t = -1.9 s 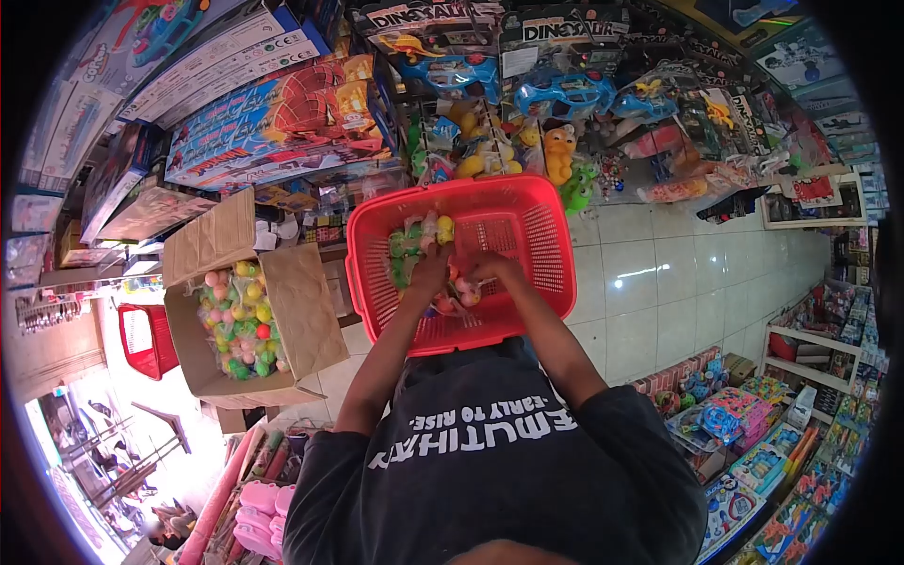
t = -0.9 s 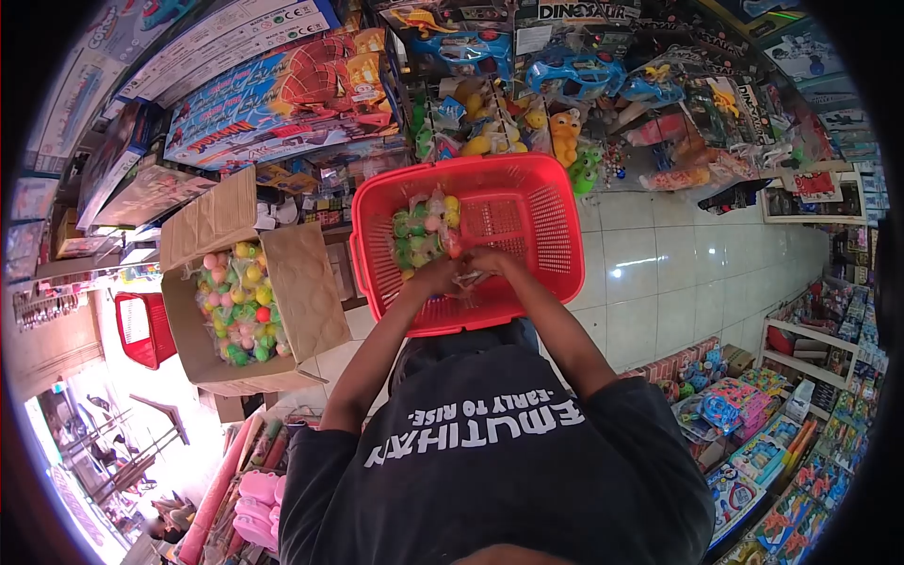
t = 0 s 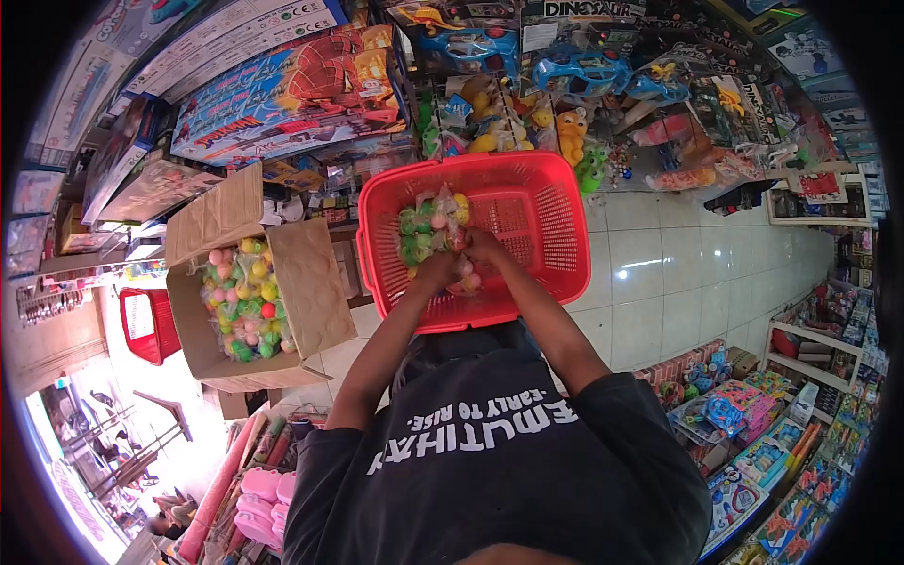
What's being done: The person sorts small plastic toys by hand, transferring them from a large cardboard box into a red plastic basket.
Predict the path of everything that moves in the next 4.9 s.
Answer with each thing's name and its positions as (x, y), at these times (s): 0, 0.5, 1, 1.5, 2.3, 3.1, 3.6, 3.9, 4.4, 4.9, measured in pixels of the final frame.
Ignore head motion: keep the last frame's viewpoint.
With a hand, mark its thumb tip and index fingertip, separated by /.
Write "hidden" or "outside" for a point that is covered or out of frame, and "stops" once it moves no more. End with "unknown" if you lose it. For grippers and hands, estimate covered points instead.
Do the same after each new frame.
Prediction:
orange and pink toy packet: (458, 247) (461, 253) (465, 269) (462, 257) (459, 249) (459, 259) (459, 259) (459, 259) (459, 259) hidden
left hand: (460, 277)/(457, 266) (458, 273)/(452, 266) (466, 279)/(466, 268) (463, 277)/(466, 268) (462, 275)/(468, 252) (439, 286)/(441, 264) (429, 361)/(433, 353) (437, 380)/(437, 376) (393, 407)/(394, 403) (305, 418)/(307, 410)
right hand: (458, 255)/(464, 242) (472, 278)/(476, 274) (475, 279)/(477, 274) (456, 247)/(463, 240) (453, 221)/(461, 216) (480, 258)/(489, 249) (518, 357)/(515, 357) (490, 360)/(492, 356) (456, 358)/(460, 356) (320, 410)/(326, 406)

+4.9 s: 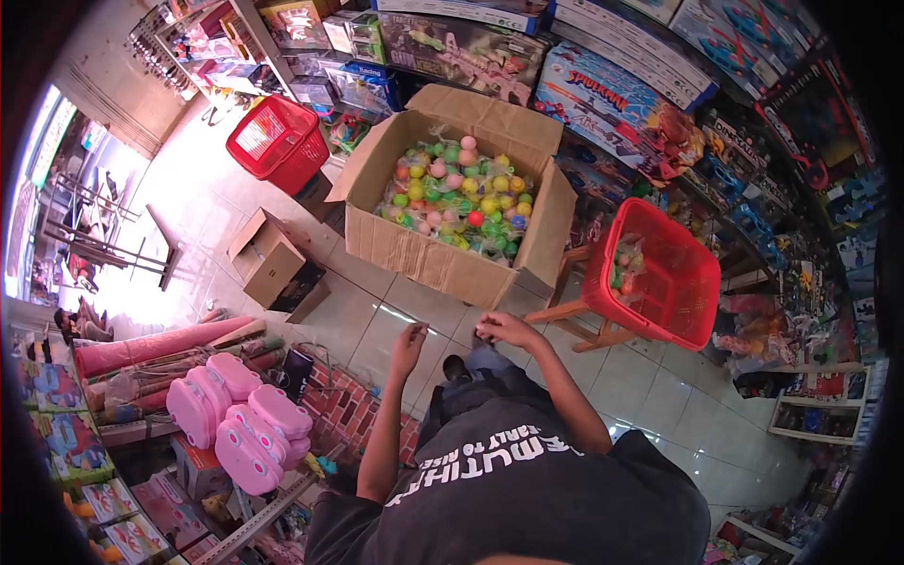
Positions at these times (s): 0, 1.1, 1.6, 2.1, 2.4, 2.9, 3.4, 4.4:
green toy packet: hidden hidden (466, 204) (463, 196) (465, 198) (466, 192) (496, 208) (621, 330)
yellow toy packet: hidden (505, 193) (505, 193) (494, 188) (493, 189) (496, 190) (518, 217) (640, 334)
left hand: (426, 331)/(427, 327) (472, 225)/(472, 206) (478, 212)/(474, 194) (470, 200)/(460, 190) (473, 203)/(462, 190) (474, 194)/(465, 189) (490, 195)/(507, 204) (624, 317)/(629, 319)
right hand: (479, 326)/(479, 329) (489, 239)/(496, 224) (474, 201)/(477, 204) (495, 192)/(506, 176) (490, 191)/(504, 173) (496, 193)/(513, 180) (518, 228)/(533, 205) (641, 340)/(639, 341)

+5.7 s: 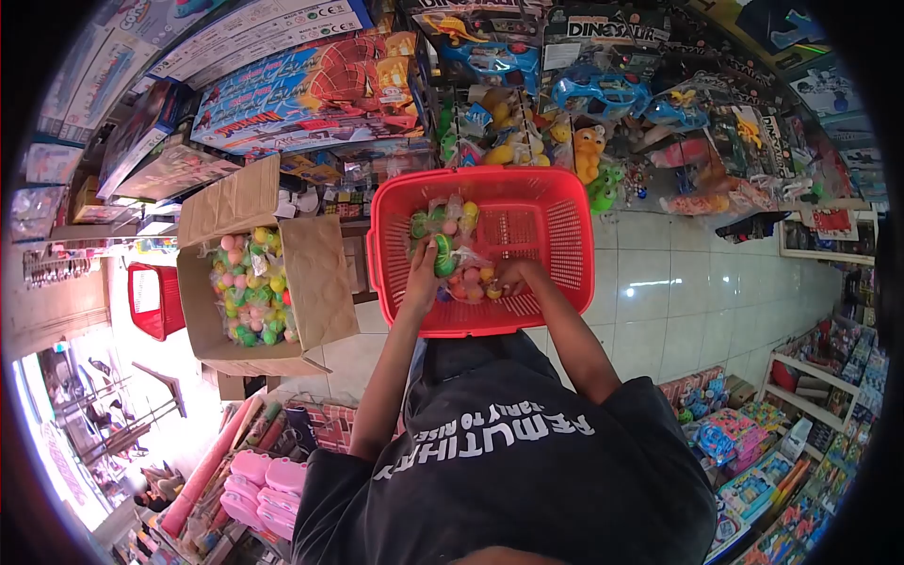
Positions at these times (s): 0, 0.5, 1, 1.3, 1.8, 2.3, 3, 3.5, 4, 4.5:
green toy packet: (444, 257) (469, 251) (494, 242) (489, 247) (482, 251) stops
left hand: (433, 241)/(441, 236) (459, 236)/(465, 232) (483, 233)/(486, 229) (473, 247)/(474, 237) (473, 259)/(476, 245) (469, 259)/(474, 252) (436, 344)/(450, 347) (414, 361)/(419, 363) (373, 396)/(377, 393) (317, 410)/(323, 402)
right hand: (493, 292)/(492, 285) (486, 281)/(487, 274) (493, 248)/(493, 237) (486, 251)/(494, 241) (486, 256)/(490, 252) (486, 239)/(491, 249) (504, 274)/(505, 274) (482, 367)/(478, 361) (408, 375)/(415, 367) (320, 406)/(329, 403)

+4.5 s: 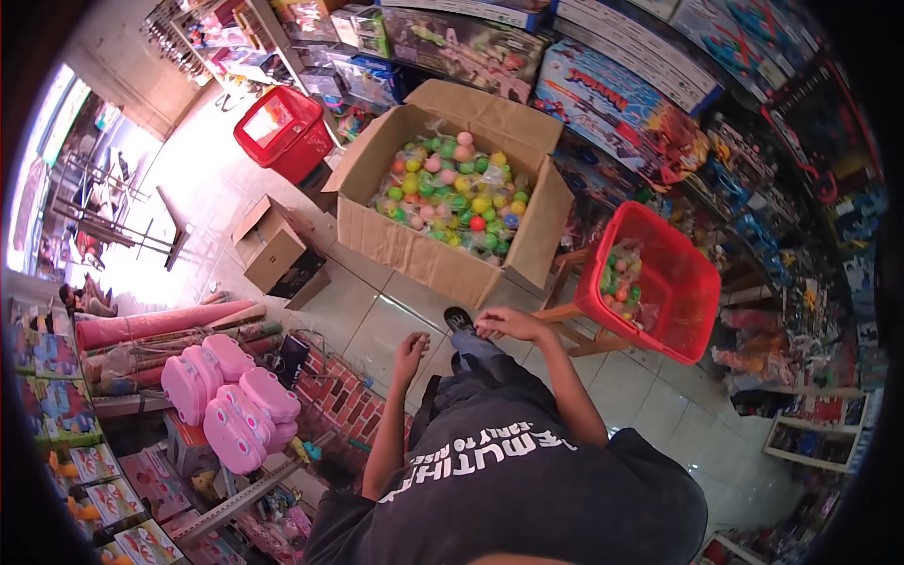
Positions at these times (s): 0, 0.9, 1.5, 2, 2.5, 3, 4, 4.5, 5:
green toy packet: hidden hidden hidden (387, 175) (378, 168) (435, 207) (592, 342) (642, 274) (632, 266)
yellow toy packet: hidden hidden (406, 166) (405, 175) (413, 181) (460, 196) (609, 359) (679, 300) (650, 276)
left hand: (423, 338)/(428, 336) (411, 187)/(411, 180) (416, 205)/(418, 170) (381, 163)/(382, 161) (374, 152)/(386, 157) (441, 195)/(450, 193) (607, 337)/(607, 339) (650, 264)/(651, 271) (641, 252)/(635, 261)
right hand: (480, 325)/(478, 330) (428, 196)/(432, 177) (419, 199)/(425, 189) (406, 183)/(412, 170) (406, 188)/(416, 171) (465, 213)/(469, 200) (611, 368)/(612, 363) (681, 308)/(683, 308) (651, 278)/(657, 274)

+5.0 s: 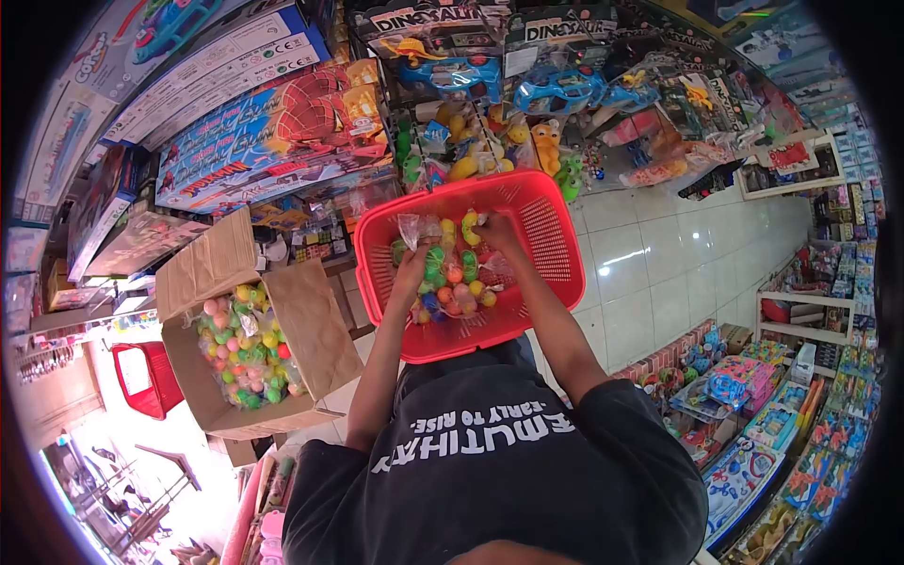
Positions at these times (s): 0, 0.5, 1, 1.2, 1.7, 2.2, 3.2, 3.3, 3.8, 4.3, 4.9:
green toy packet: (431, 258) (431, 262) (471, 250) (498, 253) (495, 280) stops
left hand: (426, 241)/(434, 244) (427, 245)/(436, 243) (476, 238)/(479, 239) (483, 232)/(491, 233) (491, 312)/(495, 294) (483, 300)/(488, 281) (472, 291)/(481, 278) (474, 288)/(484, 274) (470, 291)/(471, 278) (473, 381)/(481, 379) (432, 404)/(430, 401)
right hand: (473, 230)/(478, 217) (467, 243)/(466, 223) (485, 263)/(479, 235) (498, 258)/(501, 227) (501, 287)/(500, 273) (491, 288)/(485, 276) (504, 300)/(496, 284) (505, 299)/(495, 285) (512, 297)/(501, 271) (564, 345)/(554, 342) (486, 366)/(489, 363)

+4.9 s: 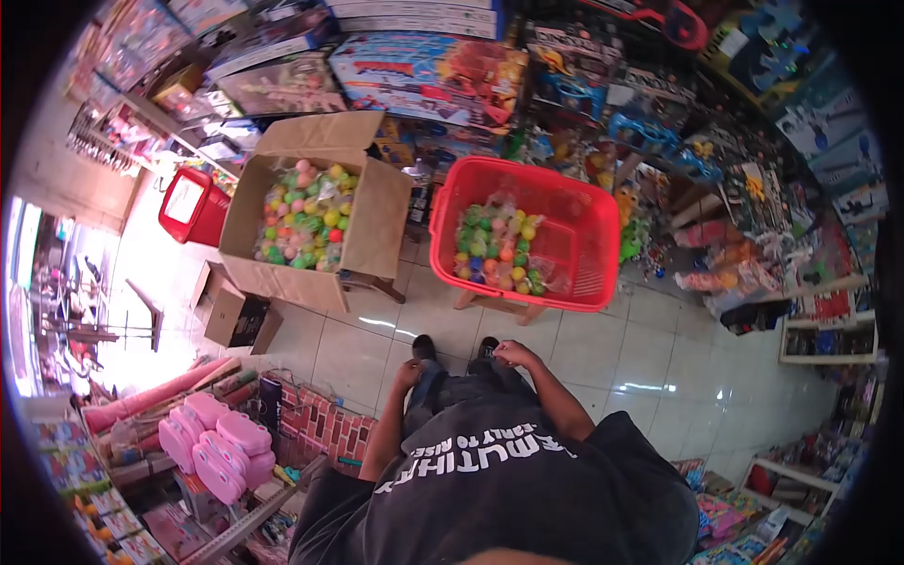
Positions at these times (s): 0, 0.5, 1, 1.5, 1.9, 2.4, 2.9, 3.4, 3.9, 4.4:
green toy packet: hidden hidden hidden hidden hidden hidden (284, 231) (281, 241) (330, 284) (432, 329)
yellow toy packet: hidden hidden hidden hidden hidden (292, 198) (304, 208) (294, 231) (342, 274) (457, 321)
left hand: (423, 364)/(423, 364) (359, 366)/(362, 367) (273, 308)/(277, 301) (270, 232)/(271, 225) (292, 233)/(296, 213) (292, 225)/(294, 214) (288, 217)/(292, 216) (285, 224)/(294, 226) (343, 265)/(356, 258) (451, 309)/(460, 300)
right hand: (492, 353)/(495, 354) (420, 337)/(425, 338) (284, 282)/(286, 283) (299, 240)/(300, 225) (299, 235)/(303, 224) (291, 201)/(298, 193) (314, 208)/(316, 199) (302, 239)/(312, 241) (340, 280)/(350, 278) (454, 335)/(465, 323)

